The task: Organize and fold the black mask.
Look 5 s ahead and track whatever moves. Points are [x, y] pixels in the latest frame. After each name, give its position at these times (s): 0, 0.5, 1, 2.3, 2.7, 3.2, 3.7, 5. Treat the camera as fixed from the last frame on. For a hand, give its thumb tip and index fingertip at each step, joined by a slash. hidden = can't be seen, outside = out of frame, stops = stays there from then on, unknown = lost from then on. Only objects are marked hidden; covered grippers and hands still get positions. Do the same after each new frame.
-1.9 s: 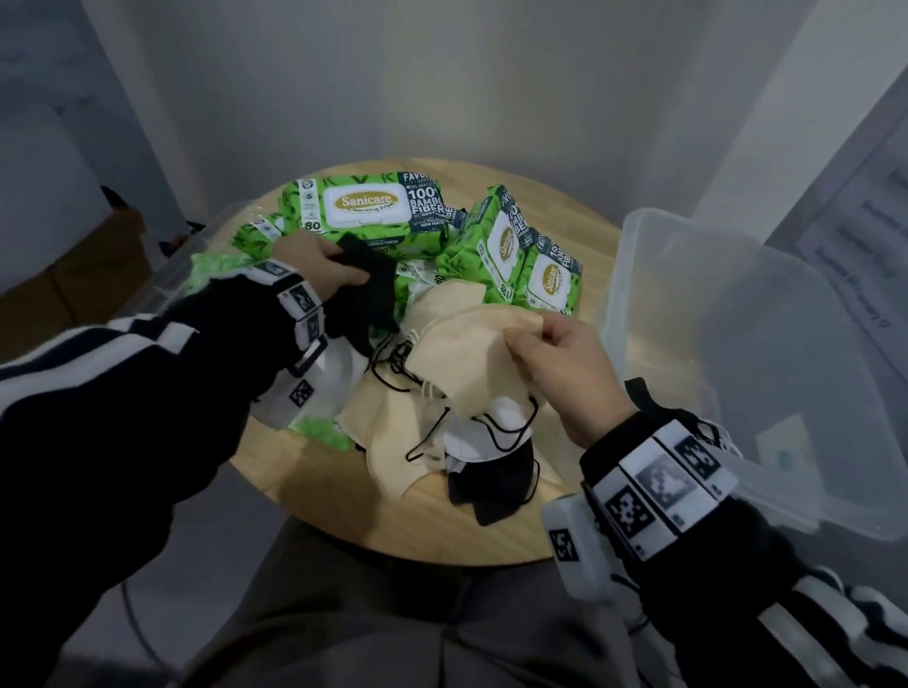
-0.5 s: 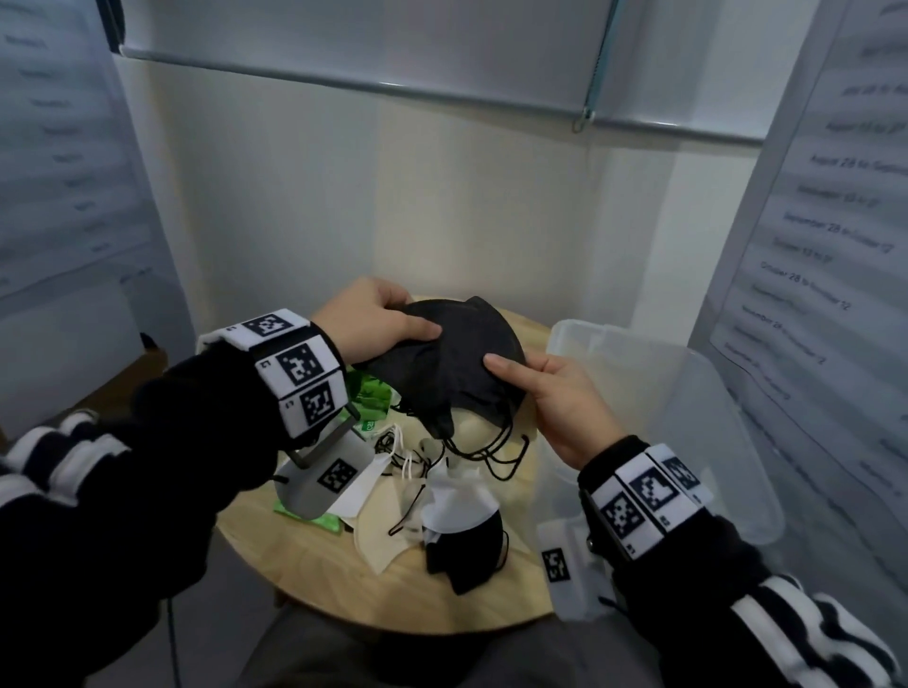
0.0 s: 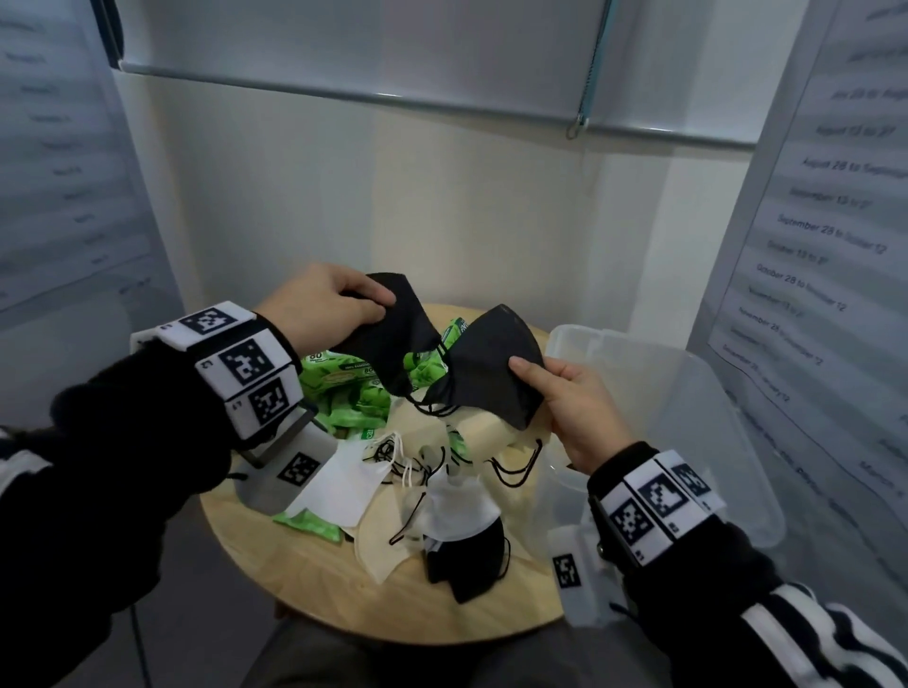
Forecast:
stack of black, beige and white masks: [492, 372] [503, 357] [477, 372] [457, 372] [464, 370] [488, 377] [474, 399] [508, 431]
black mask: [390, 329] [383, 327] [443, 386] [439, 379] [437, 367] [417, 318] [447, 403] [487, 434]
left hand: [385, 308]/[400, 300] [380, 327]/[387, 308] [451, 376]/[436, 355] [448, 360]/[428, 372] [456, 352]/[444, 351] [433, 306]/[429, 287] [473, 376]/[457, 366] [522, 402]/[517, 395]
right hand: [509, 364]/[500, 365] [531, 351]/[515, 347] [500, 362]/[494, 368] [457, 369]/[471, 409] [492, 350]/[481, 370] [512, 354]/[522, 383] [498, 376]/[485, 388] [482, 397]/[482, 406]

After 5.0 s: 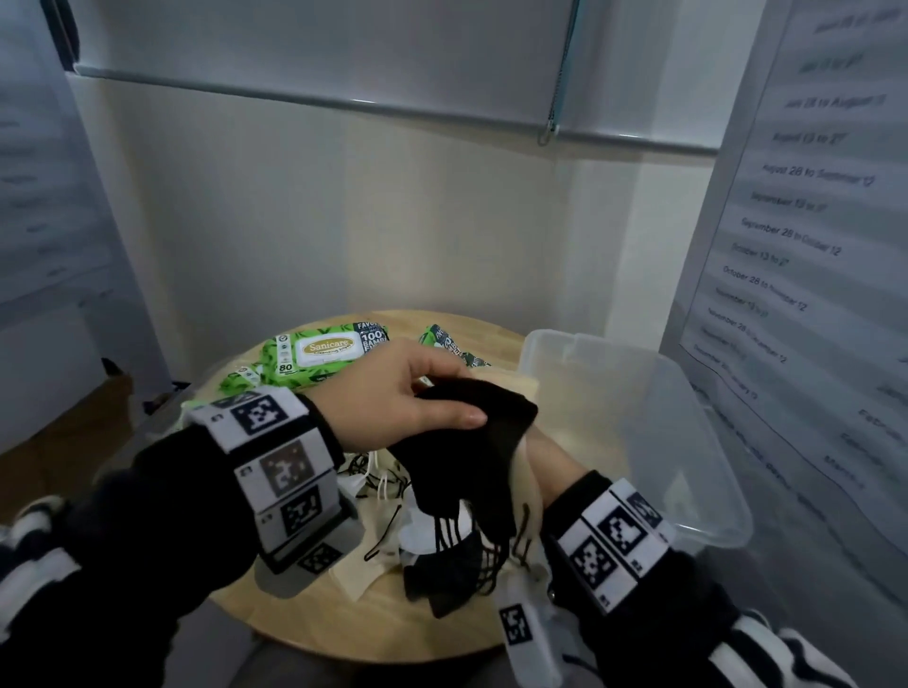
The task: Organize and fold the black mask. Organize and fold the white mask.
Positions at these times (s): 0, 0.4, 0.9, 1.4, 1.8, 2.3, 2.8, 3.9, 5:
stack of black, beige and white masks: [475, 443] [425, 426] [421, 424] [477, 399] [506, 398] [505, 396] [508, 400] [477, 406] [517, 423]
black mask: [445, 579] [445, 579] [445, 579] [445, 579] [461, 561] [387, 456] [348, 375] [462, 420] hidden
white mask: [430, 532] [430, 532] [430, 532] [430, 532] [448, 504] hidden hidden [454, 357] [408, 356]
left hand: [488, 414]/[483, 407] [429, 385]/[432, 383] [431, 383]/[426, 385] [424, 407]/[421, 400] [450, 601]/[465, 525] [404, 447]/[398, 444] [370, 357]/[376, 335] [459, 438]/[480, 407] [392, 343]/[408, 339]
right hand: [450, 408]/[449, 418] [441, 379]/[425, 398] [432, 411]/[419, 409] [477, 400]/[485, 384] [505, 394]/[512, 380] [502, 394]/[509, 379] [521, 401]/[547, 345] [476, 375]/[456, 382] [515, 409]/[510, 390]

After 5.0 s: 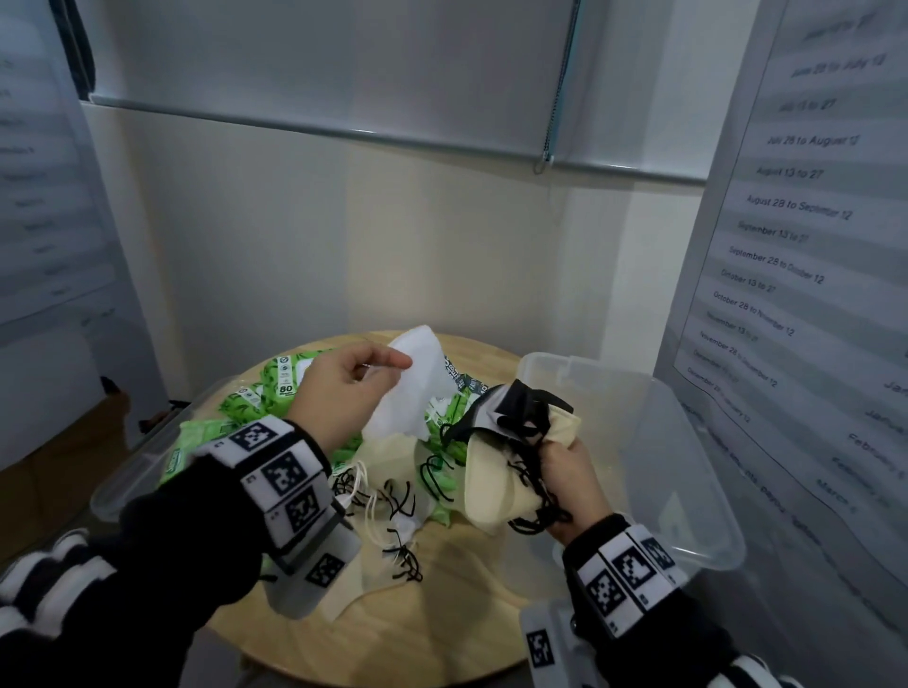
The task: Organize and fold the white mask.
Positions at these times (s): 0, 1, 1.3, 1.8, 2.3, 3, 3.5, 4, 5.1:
stack of black, beige and white masks: [514, 447] [525, 440] [500, 444] [488, 423] [479, 436] [502, 433] [503, 434] [496, 436] [473, 467]
white mask: [409, 383] [359, 397] [389, 361] [459, 426] [456, 443] [488, 428] [488, 432] [485, 432] hidden
white mask: [318, 502] [318, 502] [318, 502] hidden hidden [317, 506] [277, 475] [289, 480] [454, 466]
left hand: [393, 369]/[409, 366] [348, 378]/[352, 358] [395, 353]/[390, 340] [452, 410]/[440, 409] [458, 426]/[447, 418] [332, 520]/[305, 470] [281, 472]/[258, 475] [280, 490]/[256, 494] [491, 473]/[471, 449]
right hand: [512, 433]/[507, 414] [539, 419]/[531, 416] [513, 410]/[502, 404] [494, 425]/[486, 420] [471, 411]/[438, 422] [510, 431]/[499, 439] [517, 432]/[497, 436] [496, 428]/[497, 440] [473, 476]/[457, 474]

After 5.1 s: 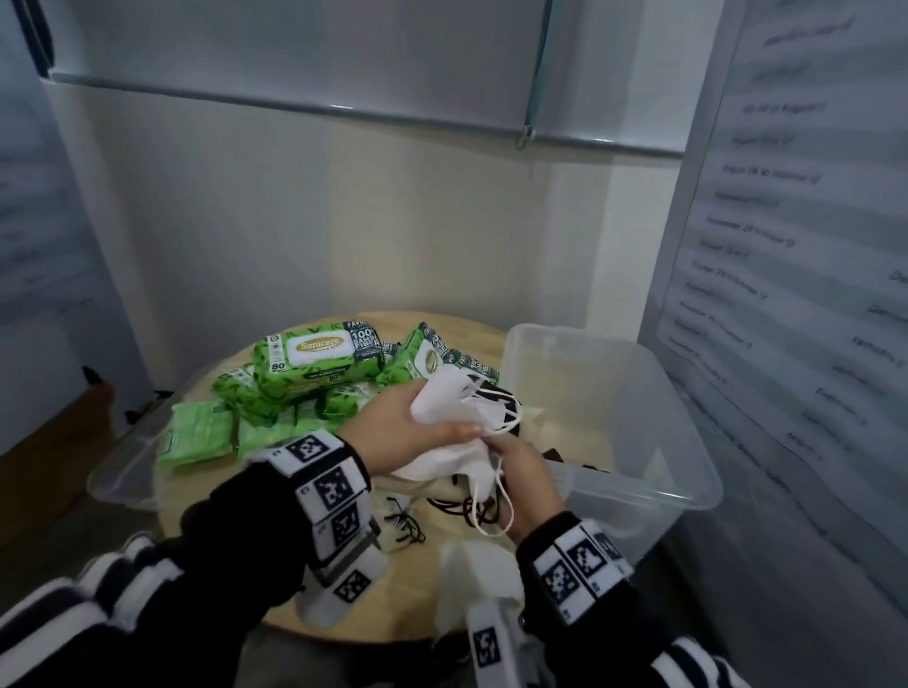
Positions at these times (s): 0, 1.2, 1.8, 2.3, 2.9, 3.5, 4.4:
stack of black, beige and white masks: [468, 426] [521, 402] [488, 399] [495, 403] [559, 409] [544, 396] [508, 362]
white mask: [451, 423] [460, 395] [474, 412] [489, 407] [559, 402] [542, 394] hidden
white mask: [480, 579] [480, 579] [480, 579] [480, 579] [501, 610] [435, 458] [506, 360]
left hand: [487, 426]/[466, 407] [503, 336]/[505, 327] [512, 363]/[502, 328] [523, 350]/[511, 329] [514, 586]/[494, 544] [447, 439]/[433, 420] [498, 336]/[470, 298]
right hand: [468, 434]/[452, 436] [511, 391]/[489, 396] [496, 359]/[463, 368] [490, 400]/[484, 375] [567, 393]/[556, 388] [547, 386]/[538, 383] [531, 334]/[490, 340]

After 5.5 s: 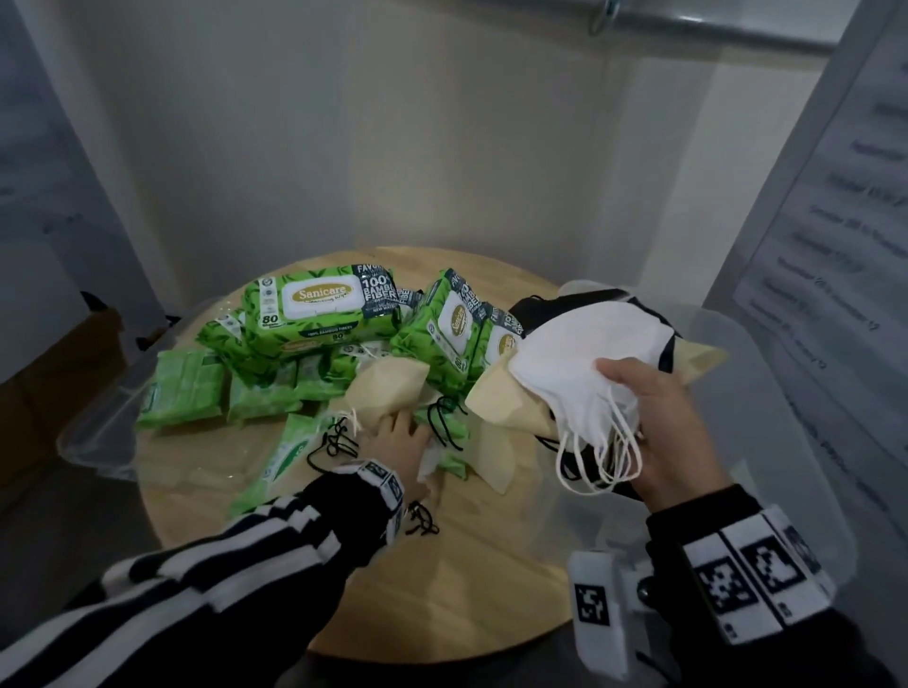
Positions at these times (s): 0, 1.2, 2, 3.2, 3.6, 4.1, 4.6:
stack of black, beige and white masks: [589, 362] [593, 347] [604, 346] [595, 332] [577, 337] [567, 346] [538, 334]
white mask: hidden [446, 410] [433, 430] [424, 425] [365, 287] [373, 301] [449, 204]
left hand: [423, 481]/[419, 432] [419, 396]/[423, 388] [406, 431]/[406, 413] [398, 430]/[391, 416] [371, 312]/[360, 311] [375, 285]/[362, 270] [462, 273]/[459, 237]
right hand: [587, 367]/[576, 352] [594, 349]/[578, 331] [607, 348]/[590, 328] [603, 336]/[582, 315] [576, 336]/[553, 325] [566, 348]/[555, 347] [512, 329]/[499, 339]

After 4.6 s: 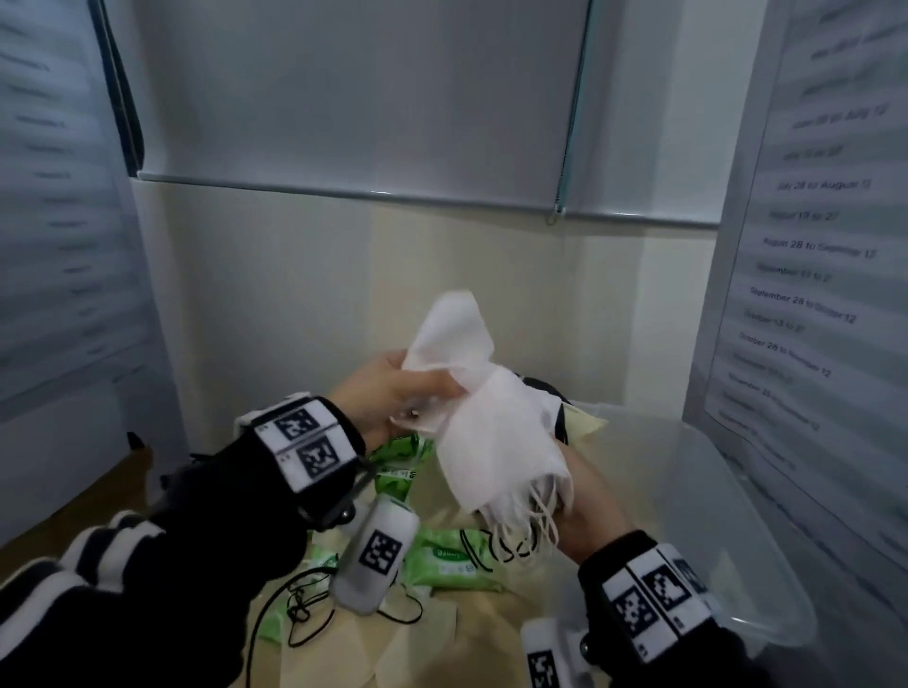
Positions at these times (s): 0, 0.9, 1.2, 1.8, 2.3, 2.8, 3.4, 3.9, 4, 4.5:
stack of black, beige and white masks: [525, 440] [518, 428] [499, 425] [508, 406] [512, 406] [537, 399] [548, 407] [532, 399] [533, 396] [541, 427]
white mask: [461, 362] [388, 342] [474, 418] [475, 410] [470, 419] [484, 399] [499, 386] [511, 405] [509, 400] [502, 349]
left hand: [470, 400]/[467, 378] [390, 374]/[383, 345] [465, 421]/[474, 387] [477, 399]/[449, 391] [489, 410]/[476, 388] [460, 409]/[486, 360] [501, 385]/[508, 391] [498, 393]/[469, 360] [497, 386]/[474, 349] [479, 328]/[485, 322]
right hand: [506, 437]/[498, 445] [554, 459]/[502, 427] [487, 444]/[464, 427] [500, 418]/[476, 407] [508, 422]/[480, 405] [548, 424]/[513, 399] unknown

